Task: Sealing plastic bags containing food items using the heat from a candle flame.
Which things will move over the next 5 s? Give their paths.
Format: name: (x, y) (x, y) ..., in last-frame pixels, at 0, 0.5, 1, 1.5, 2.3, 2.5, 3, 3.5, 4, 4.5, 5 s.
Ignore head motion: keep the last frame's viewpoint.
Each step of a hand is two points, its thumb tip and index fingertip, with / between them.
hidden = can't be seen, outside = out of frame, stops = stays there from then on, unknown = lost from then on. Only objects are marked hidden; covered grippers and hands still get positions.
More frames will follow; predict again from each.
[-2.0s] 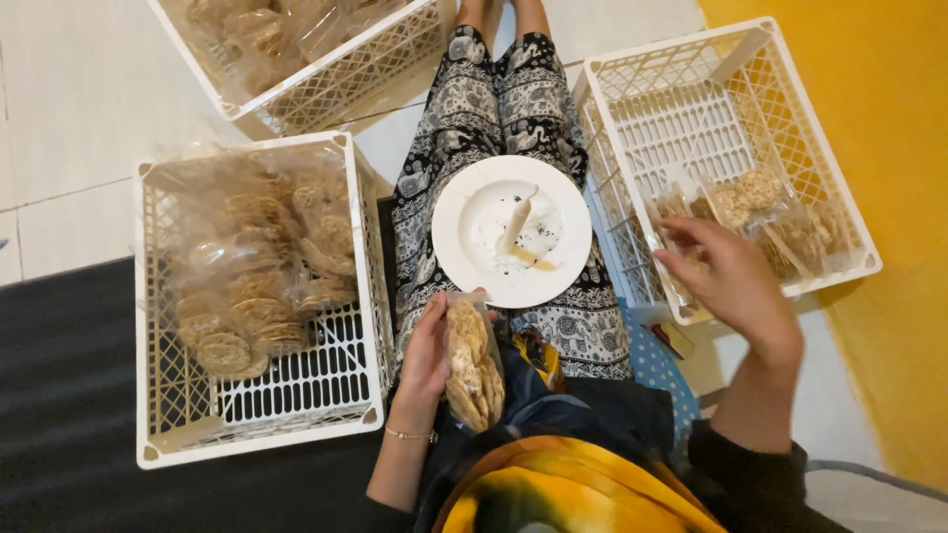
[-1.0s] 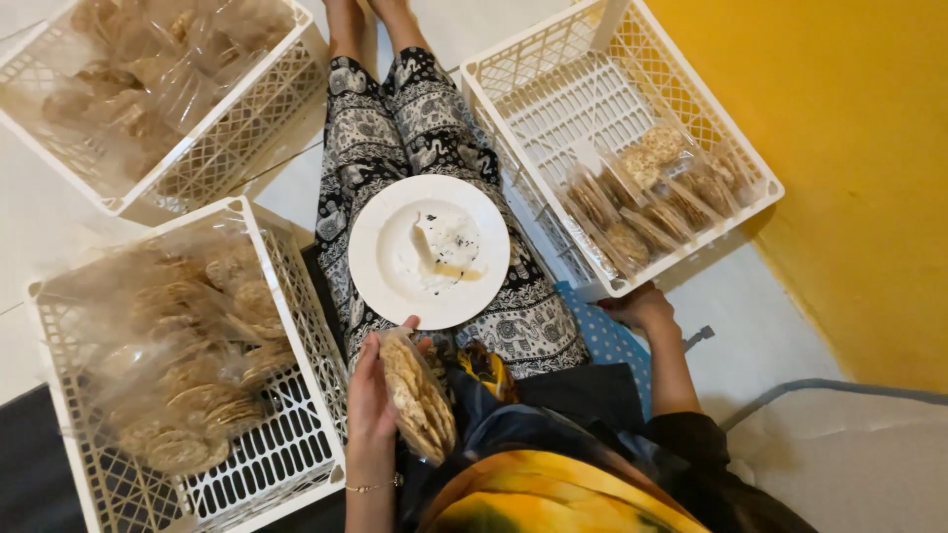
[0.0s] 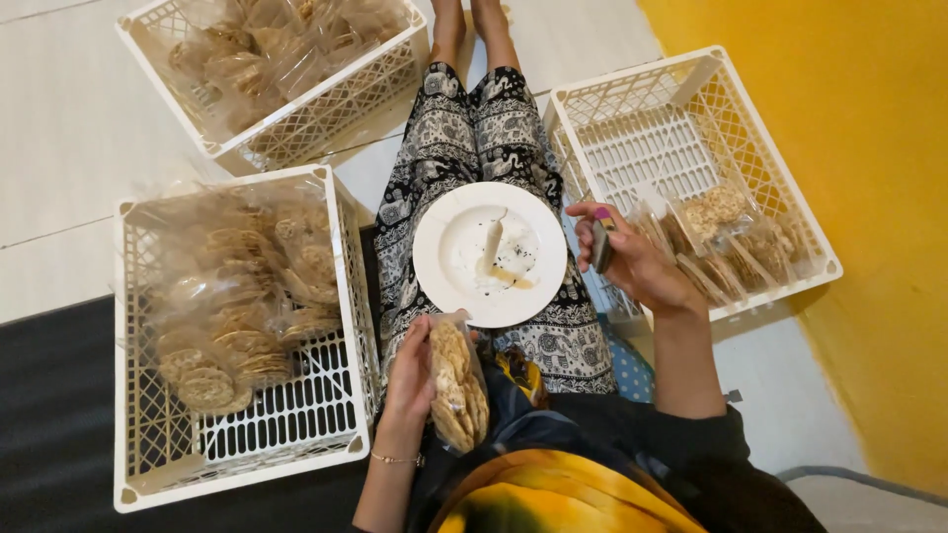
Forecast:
dark lighter with purple top: (601, 241) (559, 234) (554, 227) (540, 217) (540, 217) (539, 216) (537, 220) (536, 225) (534, 226) (536, 226) (543, 230)
right hand: (610, 231)/(572, 210) (553, 209)/(547, 218) (538, 185)/(530, 209) (523, 191)/(521, 198) (528, 192)/(525, 197) (527, 192)/(525, 198) (526, 195)/(525, 202) (525, 199)/(523, 208) (524, 201)/(522, 209) (524, 201)/(523, 209) (530, 202)/(529, 216)

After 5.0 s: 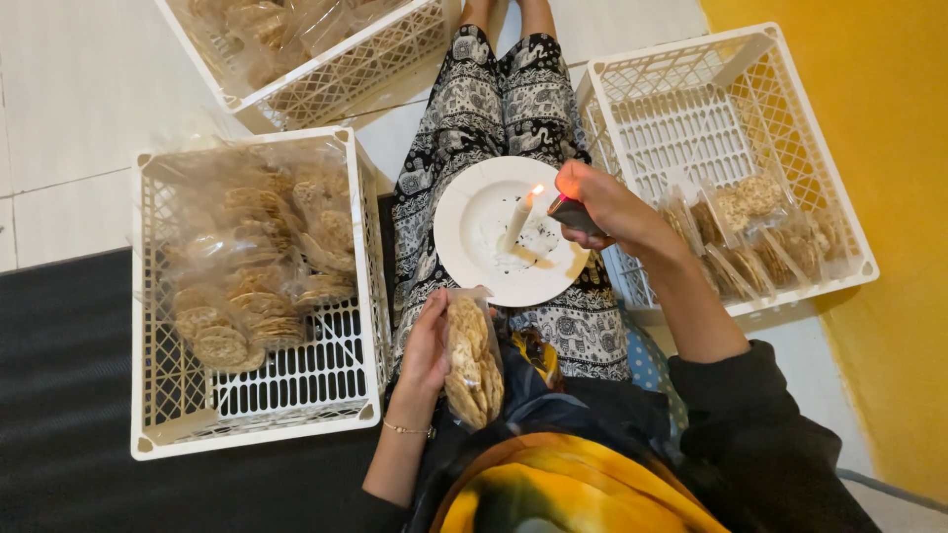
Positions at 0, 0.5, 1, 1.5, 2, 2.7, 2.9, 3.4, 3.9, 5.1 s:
clear plastic bag of crackers: (472, 358) (471, 359) (471, 360) (471, 362) (470, 365) (472, 365) (471, 367) (467, 368) (471, 361) (501, 320)
dark lighter with purple top: (575, 216) (604, 216) (694, 340) (690, 363) hidden hidden hidden hidden hidden hidden
left hand: (444, 296)/(450, 306) (443, 297)/(448, 308) (448, 298)/(450, 301) (449, 299)/(452, 304) (444, 301)/(448, 308) (445, 301)/(450, 311) (444, 300)/(451, 309) (438, 305)/(445, 310) (422, 297)/(435, 312) (430, 275)/(448, 280)
right hand: (563, 185)/(561, 200) (595, 179)/(583, 195) (679, 351)/(681, 353) (681, 364)/(680, 371) (666, 361)/(672, 350) (619, 263)/(611, 256) (580, 255)/(590, 239) (579, 277)/(584, 258) (587, 280)/(608, 257) (549, 256)/(535, 267)

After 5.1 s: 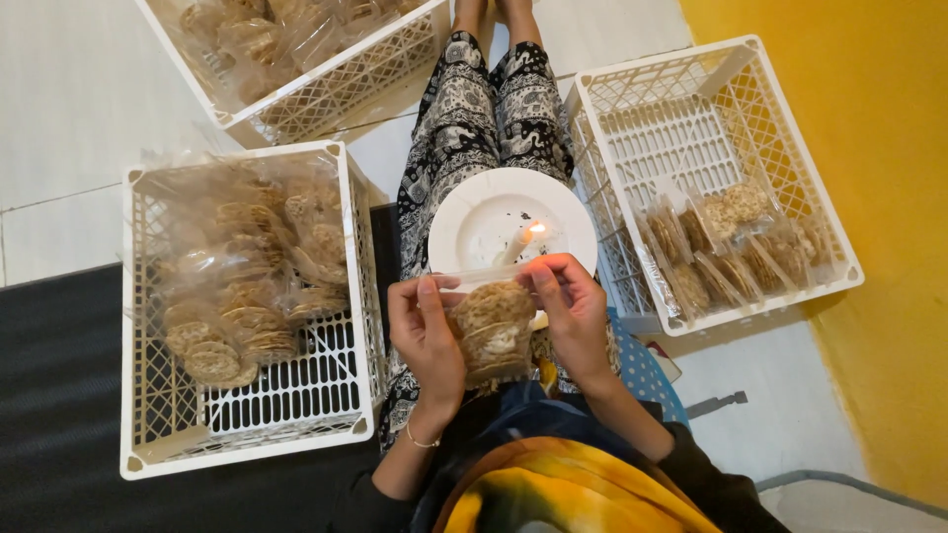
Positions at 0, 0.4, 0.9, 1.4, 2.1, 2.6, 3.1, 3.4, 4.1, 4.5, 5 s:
clear plastic bag of crackers: (492, 326) (492, 324) (494, 324) (494, 319) (498, 315) (503, 315) (507, 313) (510, 313) (511, 339) (516, 363) (505, 364)
left hand: (420, 283)/(439, 287) (419, 280)/(439, 286) (413, 280)/(436, 288) (410, 275)/(435, 287) (413, 272)/(437, 283) (418, 268)/(442, 280) (425, 264)/(449, 274) (426, 263)/(450, 274) (452, 307)/(471, 320) (469, 348)/(482, 355) (458, 349)/(472, 354)
right hand: (538, 262)/(525, 273) (533, 260)/(524, 273) (528, 250)/(518, 266) (527, 244)/(518, 260) (529, 241)/(520, 257) (535, 239)/(526, 255) (538, 239)/(531, 252) (543, 237)/(534, 250) (559, 299)/(548, 303) (550, 363)/(547, 329) (545, 343)/(545, 337)

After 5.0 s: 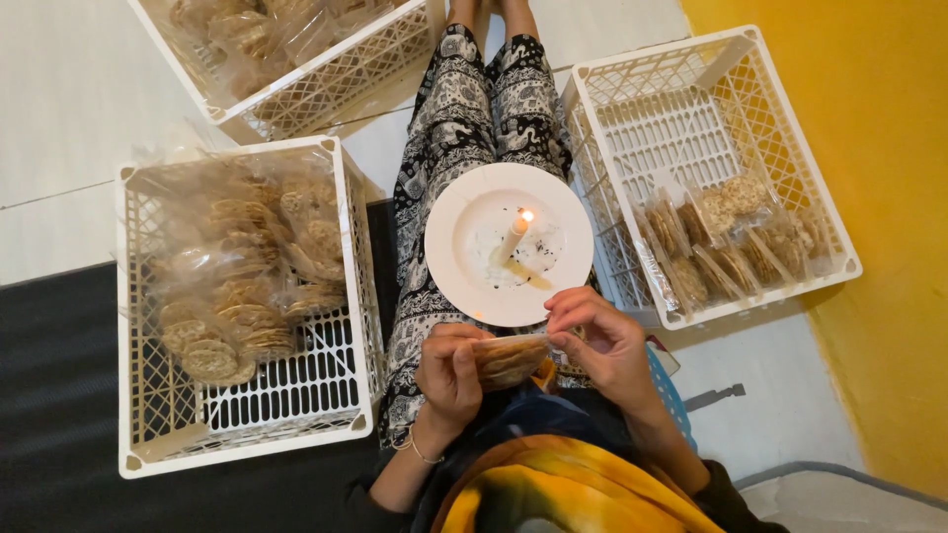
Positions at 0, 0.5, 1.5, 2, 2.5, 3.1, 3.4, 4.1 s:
clear plastic bag of crackers: (508, 358) (486, 353) (411, 337) (381, 326) (336, 288) (343, 249) (352, 246) (417, 244)
white plate with candle: (508, 244) (508, 244) (526, 241) (516, 202) (462, 160) (438, 172) (440, 191) (434, 168)
left hand: (460, 344)/(475, 349) (423, 335)/(441, 343) (321, 321)/(342, 330) (287, 316)/(309, 327) (241, 283)/(259, 290) (272, 244)/(284, 245) (283, 241)/(295, 242) (360, 200)/(375, 207)
right hand: (547, 337)/(548, 331) (625, 274)/(617, 248) (595, 263)/(595, 241) (586, 231)/(588, 211) (520, 190)/(524, 179) (473, 211)/(487, 199) (473, 227)/(489, 214) (475, 221)/(473, 215)

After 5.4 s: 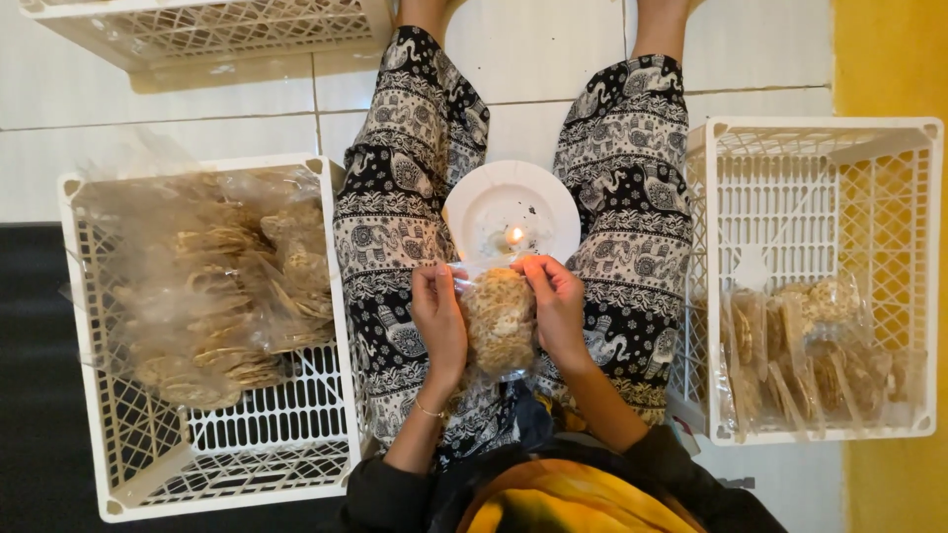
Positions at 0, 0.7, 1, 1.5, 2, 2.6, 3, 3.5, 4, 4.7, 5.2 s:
clear plastic bag of crackers: (499, 317) (499, 320) (501, 317) (500, 313) (504, 310) (511, 307) (516, 306) (524, 316) (524, 332) (532, 344) (524, 344)
left hand: (439, 267)/(454, 278) (439, 263)/(453, 279) (440, 257)/(451, 276) (434, 249)/(448, 268) (440, 245)/(452, 266) (451, 239)/(461, 259) (459, 240)/(468, 258) (469, 251)/(479, 271) (469, 294)/(479, 309) (496, 310)/(499, 321) (505, 329)/(502, 330)
right hand: (524, 263)/(509, 269) (521, 268)/(508, 275) (525, 261)/(513, 269) (522, 257)/(511, 265) (525, 256)/(514, 264) (538, 252)/(526, 257) (544, 249)/(531, 255) (559, 261)/(547, 266) (566, 324)/(561, 298) (553, 355)/(552, 319) (543, 345)/(537, 342)

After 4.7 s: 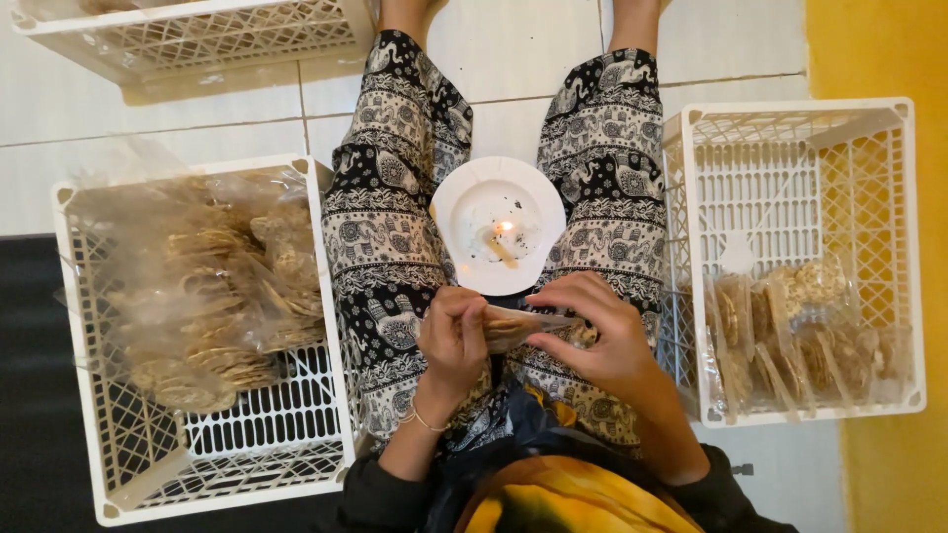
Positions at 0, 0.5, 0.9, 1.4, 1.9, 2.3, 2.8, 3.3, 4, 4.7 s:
clear plastic bag of crackers: (512, 327) (505, 328) (505, 328) (508, 317) (501, 305) (502, 301) (497, 298) (499, 294) (506, 294) (518, 295)
left hand: (477, 296)/(481, 308) (487, 315)/(484, 317) (464, 296)/(473, 303) (457, 263)/(466, 279) (466, 259)/(470, 259) (457, 248)/(465, 261) (447, 240)/(456, 257) (447, 237)/(458, 253) (458, 236)/(468, 253) (469, 237)/(480, 255)
right hand: (532, 337)/(528, 300) (522, 327)/(515, 323) (536, 318)/(531, 303) (548, 280)/(535, 288) (537, 257)/(527, 272) (532, 245)/(523, 259) (526, 241)/(515, 257) (529, 236)/(518, 252) (535, 235)/(525, 250) (549, 236)/(537, 250)

